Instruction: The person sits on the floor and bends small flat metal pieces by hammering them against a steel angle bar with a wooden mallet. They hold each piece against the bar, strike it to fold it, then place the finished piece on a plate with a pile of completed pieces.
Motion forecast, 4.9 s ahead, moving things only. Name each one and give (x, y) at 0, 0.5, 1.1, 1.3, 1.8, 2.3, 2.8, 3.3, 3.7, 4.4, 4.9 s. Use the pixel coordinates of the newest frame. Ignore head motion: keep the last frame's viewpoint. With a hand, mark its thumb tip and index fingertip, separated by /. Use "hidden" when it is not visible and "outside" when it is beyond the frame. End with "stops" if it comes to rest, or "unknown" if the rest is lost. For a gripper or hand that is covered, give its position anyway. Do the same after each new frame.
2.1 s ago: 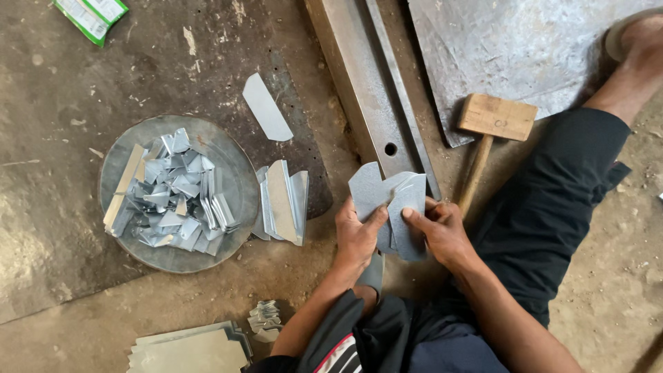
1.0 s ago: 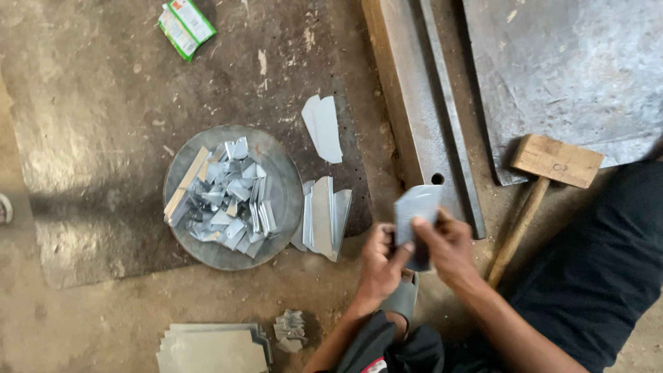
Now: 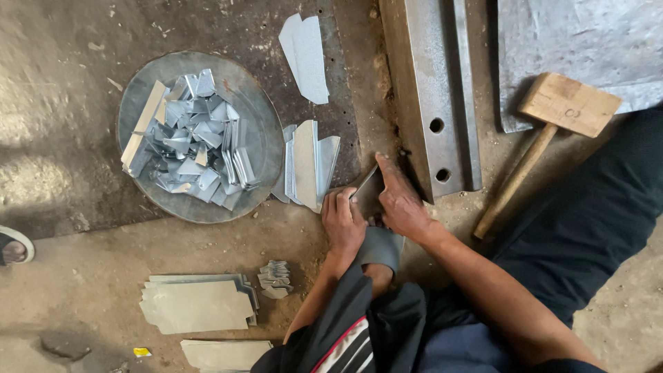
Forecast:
wooden mallet: (561, 116) (561, 116) (561, 116) (561, 116) (582, 131) (570, 126) outside (505, 129) (530, 174) outside (524, 105)
stack of small flat metal pieces: (367, 186) (377, 180) (424, 194) (427, 188) (416, 140) (421, 120) (425, 118) (421, 120) (427, 129) (431, 125) (419, 117)
left hand: (353, 199)/(352, 189) (372, 197)/(371, 190) (416, 175)/(423, 181) (417, 166)/(422, 176) (404, 115)/(405, 128) (405, 95)/(416, 112) (410, 93)/(422, 106) (407, 97)/(415, 115) (411, 107)/(422, 114) (415, 103)/(419, 121) (407, 98)/(413, 112)
right hand: (388, 203)/(384, 186) (383, 197)/(407, 154) (436, 209)/(439, 207) (435, 202)/(437, 199) (513, 183)/(534, 188) (521, 199)/(510, 217) (601, 248)/(556, 237) (493, 215)/(489, 234) (508, 255)/(497, 270) (545, 259)/(520, 268) (491, 209)/(485, 218)

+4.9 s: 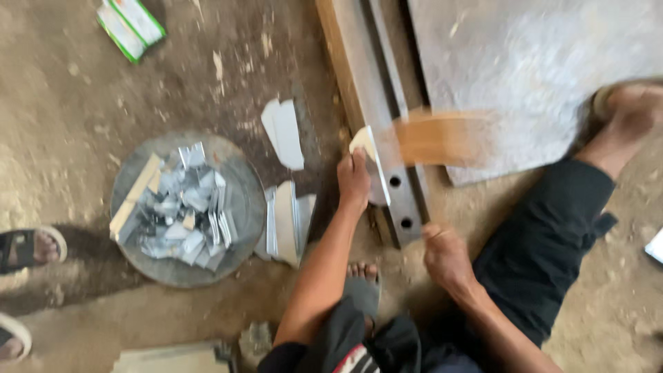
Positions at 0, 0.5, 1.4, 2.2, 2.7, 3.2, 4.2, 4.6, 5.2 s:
wooden mallet: (435, 145) (543, 116) (614, 193) (430, 194) (595, 208) (410, 168) (409, 166) (461, 188) (454, 202)
stack of small flat metal pieces: (371, 166) (371, 169) (368, 162) (365, 163) (369, 180) (368, 174) (364, 179) (366, 181) (360, 179)
left hand: (358, 151)/(366, 162) (359, 149)/(365, 165) (353, 145)/(349, 130) (353, 151)/(348, 135) (359, 163)/(352, 145) (360, 161)/(353, 141) (354, 162)/(343, 142) (357, 176)/(352, 155) (358, 177)/(349, 156)
right hand: (436, 234)/(436, 244) (462, 213)/(446, 226) (500, 257)/(470, 268) (448, 269)/(444, 285) (497, 277)/(474, 291) (440, 238)/(438, 251) (430, 230)/(433, 252) (459, 268)/(446, 282) (465, 275)/(451, 294)

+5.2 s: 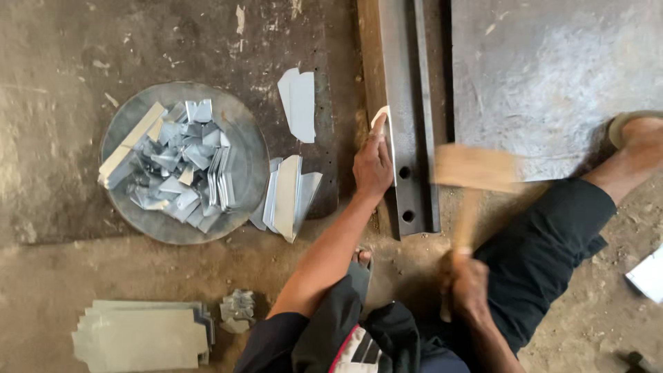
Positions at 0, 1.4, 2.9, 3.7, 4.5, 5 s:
wooden mallet: (474, 178) (529, 132) (487, 178) (488, 174) (458, 139) (458, 156)
stack of small flat metal pieces: (386, 144) (386, 134) (381, 136) (377, 154) stops
left hand: (383, 142)/(381, 118) (382, 132)/(378, 104) (374, 130)/(367, 104) (376, 132)/(375, 133) (365, 129)/(369, 142) (363, 128)/(368, 136)
right hand: (469, 252)/(452, 269) (475, 199)/(449, 212) (466, 237)/(450, 260) (467, 221)/(450, 240) (434, 222)/(427, 231) (441, 238)/(435, 260)

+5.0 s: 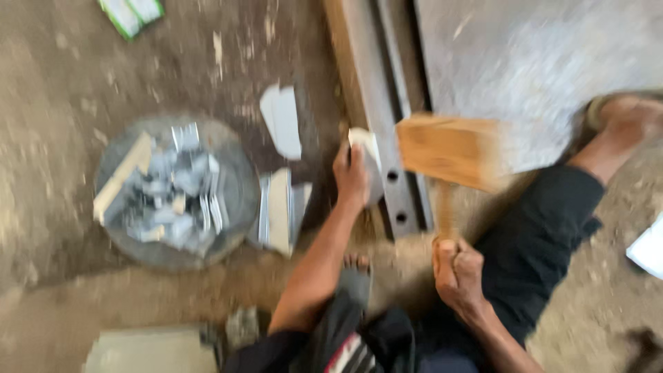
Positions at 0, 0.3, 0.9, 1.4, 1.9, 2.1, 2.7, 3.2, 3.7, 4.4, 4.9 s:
wooden mallet: (449, 161) (463, 183) (467, 167) (471, 172) (459, 176) stops
stack of small flat metal pieces: (368, 166) (367, 166) (365, 174) (283, 225) (360, 245) (345, 251) (335, 248) (333, 249) (328, 236) (330, 243) (336, 255)
folded metal strip: hidden hidden hidden hidden hidden hidden (281, 232) (273, 225) (261, 204) stops
left hand: (356, 143)/(362, 149) (354, 145)/(362, 149) (349, 152)/(357, 159) (274, 210)/(271, 206) (353, 229)/(343, 214) (344, 238)/(334, 222) (280, 211)/(286, 219) (264, 211)/(269, 213) (316, 223)/(306, 207) (329, 240)/(323, 224) (250, 199)/(257, 203)
right hand: (441, 240)/(437, 262) (444, 259)/(438, 277) (454, 238)/(449, 257) (443, 223)/(454, 227) (360, 262)/(359, 260) (355, 262)/(357, 267) (352, 265)/(350, 258) (346, 271)/(346, 260) (343, 262)/(343, 253) (349, 257)/(354, 260) (350, 266)/(354, 267)

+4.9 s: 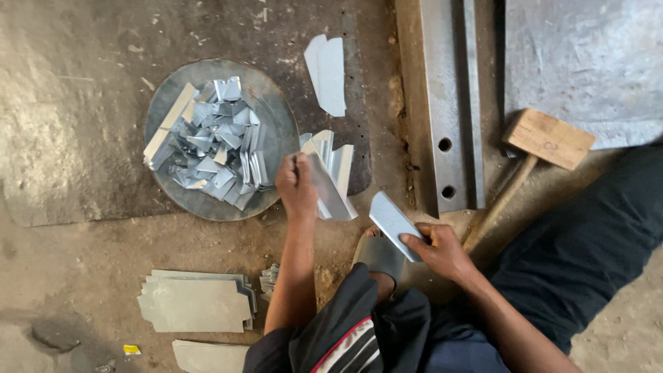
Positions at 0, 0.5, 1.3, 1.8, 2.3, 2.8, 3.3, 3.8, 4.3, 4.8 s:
stack of small flat metal pieces: (397, 225) (394, 204) (339, 160) (327, 178) stops
stack of small flat metal pieces: (329, 76) (329, 76) (329, 76) (329, 76) (335, 70) (380, 164) (369, 205) (370, 205) (376, 191) (388, 201)
folded metal strip: (328, 186) (339, 176) hidden hidden hidden hidden hidden hidden hidden hidden
left hand: (303, 155)/(309, 159) (379, 195)/(374, 193) (349, 183)/(336, 158) (344, 98)/(320, 77) (342, 79)/(310, 61) (375, 183)/(370, 170) (357, 217)/(360, 203) (358, 213)/(360, 198) (376, 195)/(379, 188) (368, 167)/(379, 159)
right hand: (403, 237)/(406, 238) (400, 225)/(401, 226) (403, 234)/(405, 240) (406, 236)/(406, 238) (425, 240)/(430, 247) (411, 229)/(416, 224) (393, 224)/(391, 209) (389, 228)/(390, 221) (384, 213)/(387, 211) (411, 243)/(422, 214)

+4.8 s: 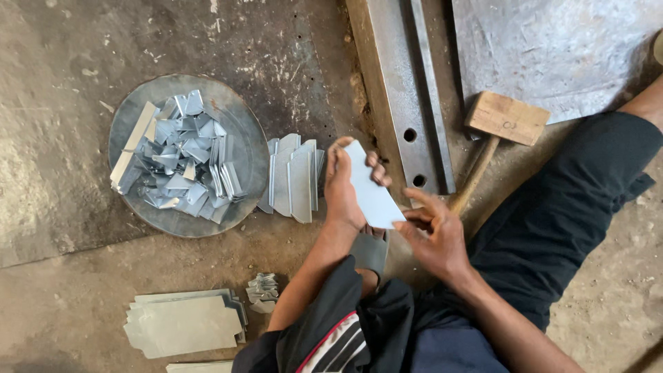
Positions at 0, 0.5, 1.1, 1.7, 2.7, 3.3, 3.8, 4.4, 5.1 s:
wooden mallet: (502, 127) (502, 127) (502, 127) (492, 122) (415, 64) (600, 83) (529, 187) (415, 149) (575, 114)
stack of small flat metal pieces: (371, 189) (366, 182) (383, 170) (373, 137) (376, 116) (376, 121) (376, 123) (371, 113) (376, 120)
left hand: (343, 152)/(353, 143) (335, 149)/(346, 140) (363, 148)/(375, 170) (357, 111)/(361, 125) (361, 90)/(370, 108) (359, 92)/(367, 116) (359, 98)/(369, 112) (360, 100)/(367, 111) (362, 94)/(367, 113)
right hand: (397, 226)/(405, 195) (394, 229)/(412, 220) (396, 198)/(398, 207) (453, 180)/(463, 179) (416, 159)/(422, 173) (478, 215)/(461, 226) (448, 232)/(445, 248) (437, 226)/(435, 240) (443, 188)/(440, 202)

